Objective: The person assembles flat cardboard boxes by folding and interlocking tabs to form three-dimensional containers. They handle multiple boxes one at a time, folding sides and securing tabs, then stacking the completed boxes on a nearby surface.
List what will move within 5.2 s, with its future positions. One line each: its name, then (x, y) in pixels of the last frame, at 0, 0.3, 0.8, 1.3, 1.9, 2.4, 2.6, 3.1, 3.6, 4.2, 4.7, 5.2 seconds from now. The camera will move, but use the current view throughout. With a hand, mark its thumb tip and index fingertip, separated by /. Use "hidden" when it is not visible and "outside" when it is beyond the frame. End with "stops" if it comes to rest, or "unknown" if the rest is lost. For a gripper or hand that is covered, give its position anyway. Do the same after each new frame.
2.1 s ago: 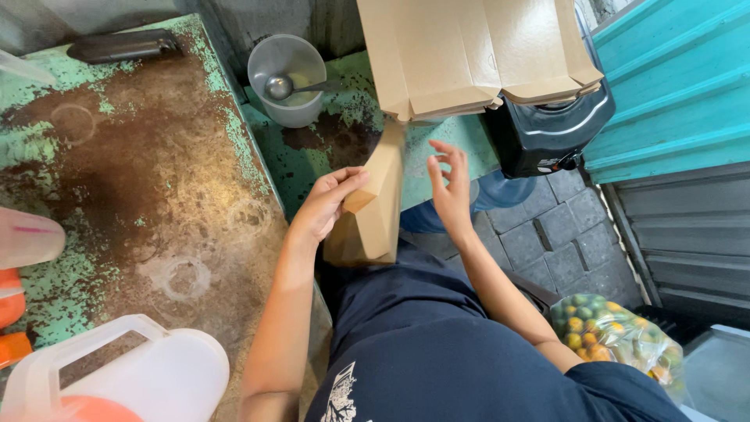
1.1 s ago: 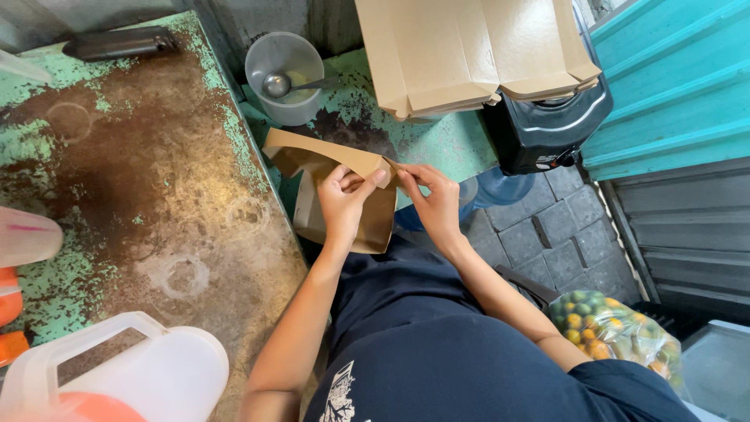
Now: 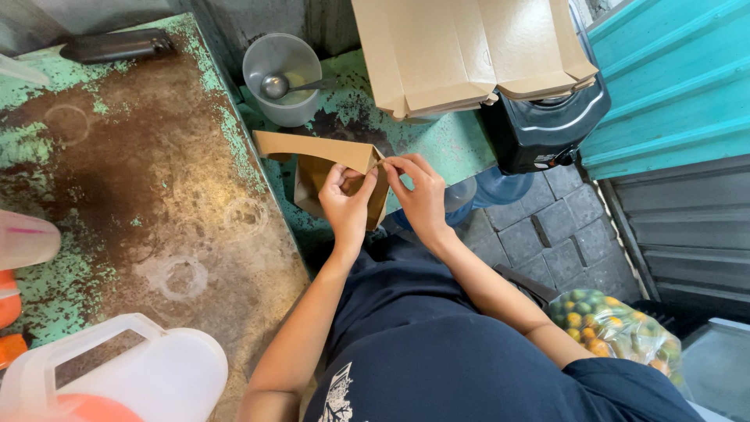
brown cardboard food box: (328, 176) (328, 176) (327, 176) (328, 169) (325, 166) (318, 165) (318, 169) (327, 166) (354, 161) (176, 122) (137, 153) (165, 147)
left hand: (374, 170)/(363, 161) (375, 171)/(364, 162) (372, 168)/(370, 161) (366, 166)/(369, 157) (364, 169)/(376, 161) (365, 165)/(368, 158) (364, 166)/(369, 160) (371, 168)/(365, 170) (409, 176)/(407, 146) (260, 142)/(214, 105) (239, 159)/(159, 139) (242, 160)/(149, 145)
right hand: (390, 168)/(389, 158) (388, 167)/(389, 157) (387, 165)/(388, 157) (384, 165)/(382, 157) (383, 166)/(381, 157) (376, 165)/(378, 156) (373, 165)/(375, 157) (369, 171)/(382, 158) (437, 158)/(437, 133) (237, 38)/(224, 18) (146, 74)/(158, 80) (178, 77)/(182, 81)

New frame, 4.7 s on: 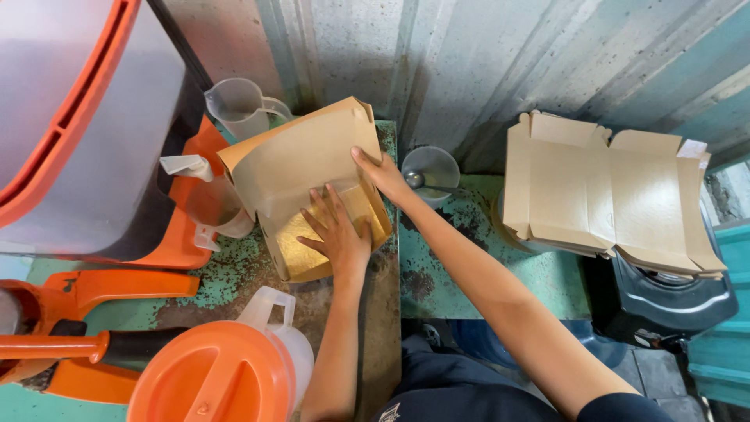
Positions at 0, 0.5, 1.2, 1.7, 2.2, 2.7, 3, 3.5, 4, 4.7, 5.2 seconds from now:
brown cardboard food box: (308, 190) (326, 192) (332, 190) (333, 196) (310, 184) (287, 173) stops
brown cardboard food box: (607, 191) (607, 191) (607, 191) (607, 191) (607, 191) (607, 191) (595, 187) (590, 187) (617, 180) (681, 153) (636, 206)
left hand: (369, 220)/(328, 186) (374, 221)/(326, 188) (345, 224)/(320, 184) (353, 223)/(322, 193) (343, 212)/(302, 184) (474, 207)/(453, 175) (501, 215)/(476, 190) (484, 208)/(469, 187) (491, 199)/(483, 187) (497, 190)/(498, 181) (480, 198)/(478, 182)
right hand: (349, 145)/(347, 150) (363, 153)/(358, 155) (369, 153)/(362, 143) (365, 158)/(358, 158) (377, 175)/(382, 144) (568, 231)/(569, 216) (612, 243)/(625, 232) (647, 243)/(680, 242) (701, 238)/(707, 237) outside outside

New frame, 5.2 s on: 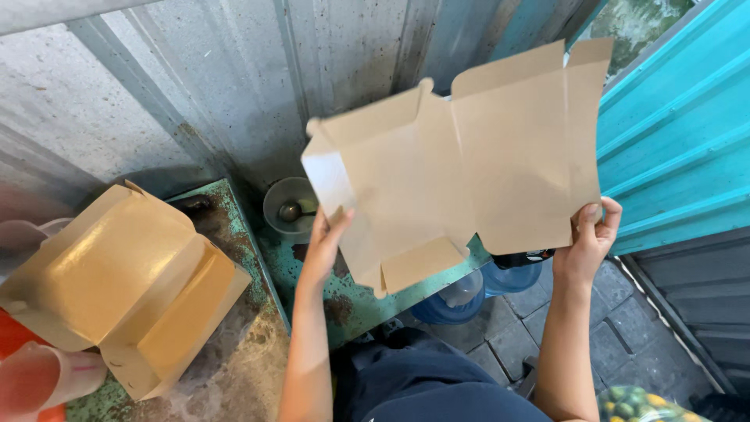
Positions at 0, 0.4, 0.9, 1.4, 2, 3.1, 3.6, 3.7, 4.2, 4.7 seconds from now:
brown cardboard food box: (459, 173) (390, 270) (380, 303) (383, 295) (383, 293) (371, 289) (370, 289) (370, 288) (377, 288) (371, 284)
left hand: (344, 212)/(342, 195) (311, 246)/(319, 230) (343, 241)/(323, 230) (339, 250)/(323, 236) (338, 252)/(328, 245) (345, 259)/(342, 251) (344, 256)/(341, 245) stops
right hand: (591, 208)/(593, 206) (518, 245)/(529, 215) (402, 276)/(377, 248) (365, 284)/(355, 244) (341, 235)/(349, 252) (343, 243)/(355, 243) (344, 241)/(359, 243) (343, 242)/(358, 244) (346, 234)/(351, 237) (348, 236)/(354, 239)

